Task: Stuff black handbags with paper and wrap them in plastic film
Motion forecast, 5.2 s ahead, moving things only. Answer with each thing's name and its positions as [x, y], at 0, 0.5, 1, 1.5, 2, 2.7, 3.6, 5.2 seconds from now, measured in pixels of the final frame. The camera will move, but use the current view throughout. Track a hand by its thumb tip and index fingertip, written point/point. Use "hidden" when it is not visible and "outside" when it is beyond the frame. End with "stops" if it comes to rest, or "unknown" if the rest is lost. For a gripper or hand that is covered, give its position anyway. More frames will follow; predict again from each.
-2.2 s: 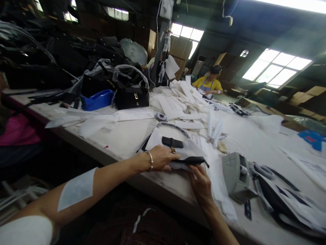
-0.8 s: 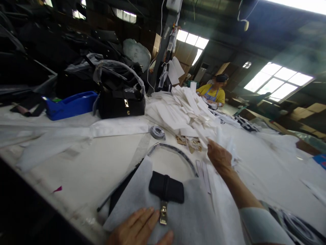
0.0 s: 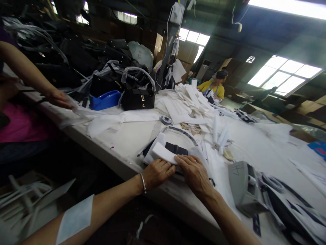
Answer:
white rectangular foam pad: [170, 156] [173, 159] [175, 160] [174, 160] [175, 161] [172, 156] [172, 157] [169, 153]
left hand: [172, 171]/[175, 168] [170, 172]/[175, 165] [173, 165]/[177, 160] [172, 169]/[179, 163] [172, 170]/[182, 165] [172, 167]/[181, 160] [177, 170]/[184, 165] [174, 163]/[183, 160]
right hand: [185, 165]/[174, 158] [178, 174]/[173, 162] [181, 173]/[174, 162] [181, 173]/[176, 166] [214, 189]/[216, 179] [212, 183]/[209, 174] [194, 166]/[190, 163] unknown

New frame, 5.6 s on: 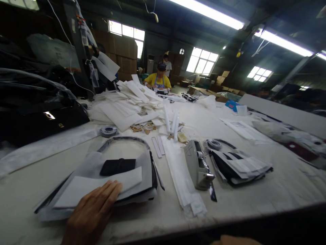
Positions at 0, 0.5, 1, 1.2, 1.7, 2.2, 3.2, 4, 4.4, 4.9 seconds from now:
black handbag in white wrapping sheet: [110, 179] [110, 179] [110, 179] [110, 179] [104, 178] [97, 174] [105, 184] [106, 168] [111, 180] [119, 182]
white rectangular foam pad: [101, 187] [101, 187] [101, 187] [101, 187] [94, 181] [78, 182] [101, 187] [91, 171] [102, 180] [119, 184]
translucent plastic film strip: hidden hidden hidden [173, 163] [173, 177] [154, 198] outside [93, 232] outside [132, 241]

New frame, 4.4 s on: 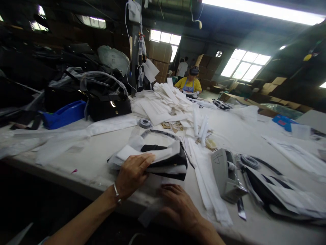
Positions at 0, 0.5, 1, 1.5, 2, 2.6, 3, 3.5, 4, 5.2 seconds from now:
black handbag in white wrapping sheet: [152, 158] [156, 162] [157, 162] [158, 163] [155, 162] stops
white rectangular foam pad: [145, 156] [154, 163] stops
translucent plastic film strip: [154, 206] [164, 207] [172, 205] [173, 208] [169, 204] [168, 201] [167, 200] [169, 193] [169, 192] [171, 177]
left hand: [146, 167]/[155, 158] [158, 176]/[165, 169] [158, 179]/[167, 170] [161, 180]/[169, 171] [162, 181]/[169, 172] [165, 183]/[166, 171] [163, 178]/[165, 168] [162, 181]/[170, 174] [162, 183]/[169, 180] [163, 187]/[169, 180]
right hand: [161, 213]/[157, 195] [180, 159]/[178, 159] [171, 145]/[173, 144] [170, 146]/[172, 140] [165, 145]/[168, 133] [169, 164]/[167, 164] [168, 177]/[163, 178] [170, 186]/[162, 185] [173, 194]/[164, 190] [178, 190]/[164, 184]

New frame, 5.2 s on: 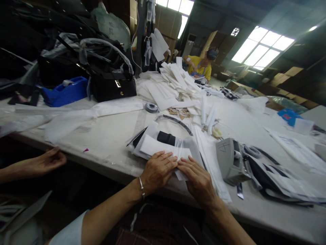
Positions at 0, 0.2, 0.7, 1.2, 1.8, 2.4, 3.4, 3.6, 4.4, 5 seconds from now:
translucent plastic film strip: [179, 160] [179, 156] [179, 152] [179, 154] [179, 157] [178, 153] stops
left hand: [174, 169]/[180, 164] [178, 170]/[180, 164] [175, 165]/[178, 166] [174, 165]/[178, 167] [177, 164]/[178, 166] [177, 159]/[174, 162] [177, 169]/[182, 163] [179, 170]/[182, 161] [178, 166]/[183, 161] [178, 166]/[182, 161]
right hand: [190, 173]/[176, 167] [185, 168]/[176, 164] [183, 148]/[181, 146] [183, 152]/[182, 153] [181, 168]/[178, 166] [182, 155]/[181, 161] [180, 156]/[182, 158] [180, 155]/[182, 158] [250, 169]/[249, 171] [245, 163]/[245, 166]

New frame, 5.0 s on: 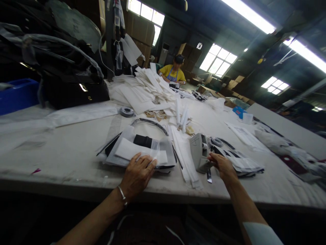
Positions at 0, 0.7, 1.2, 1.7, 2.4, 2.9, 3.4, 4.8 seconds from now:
small piece of clear tape: [209, 159] [182, 159] [159, 159] [154, 156] [154, 150] [155, 151] hidden hidden

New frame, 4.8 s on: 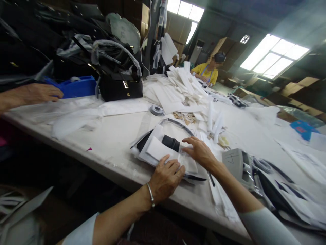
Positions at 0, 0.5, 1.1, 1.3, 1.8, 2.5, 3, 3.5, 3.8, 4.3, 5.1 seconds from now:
black handbag in white wrapping sheet: [168, 150] [168, 151] [176, 158] [177, 159] [178, 159] [177, 160] [177, 160] [177, 160] [177, 161] [179, 161] [180, 161]
white rectangular foam pad: [169, 156] [167, 155] [176, 165] [180, 166] [181, 165] [180, 166] [180, 166] [180, 166] [181, 166] [182, 166] [186, 167]
translucent plastic film strip: [182, 157] [181, 155] [191, 157] [192, 158] [191, 156] [190, 158] [190, 158] [190, 158] [191, 158] [193, 160] [195, 160]
left hand: [182, 174]/[185, 168] [164, 165]/[167, 159] [161, 183]/[166, 167] [159, 160]/[160, 153] [161, 141]/[157, 144] [164, 179]/[164, 180] [156, 183]/[164, 175] [154, 180]/[163, 174] [154, 173]/[163, 169] [153, 173]/[155, 155] [163, 164]/[155, 146]
right hand: [183, 148]/[181, 143] [176, 162]/[172, 162] [182, 169]/[179, 166] [172, 178]/[169, 163] [169, 179]/[166, 161] [166, 179]/[163, 163] [165, 180]/[164, 164] [166, 183]/[165, 164] [169, 179]/[165, 163] [169, 176]/[165, 163] [169, 177]/[170, 162]

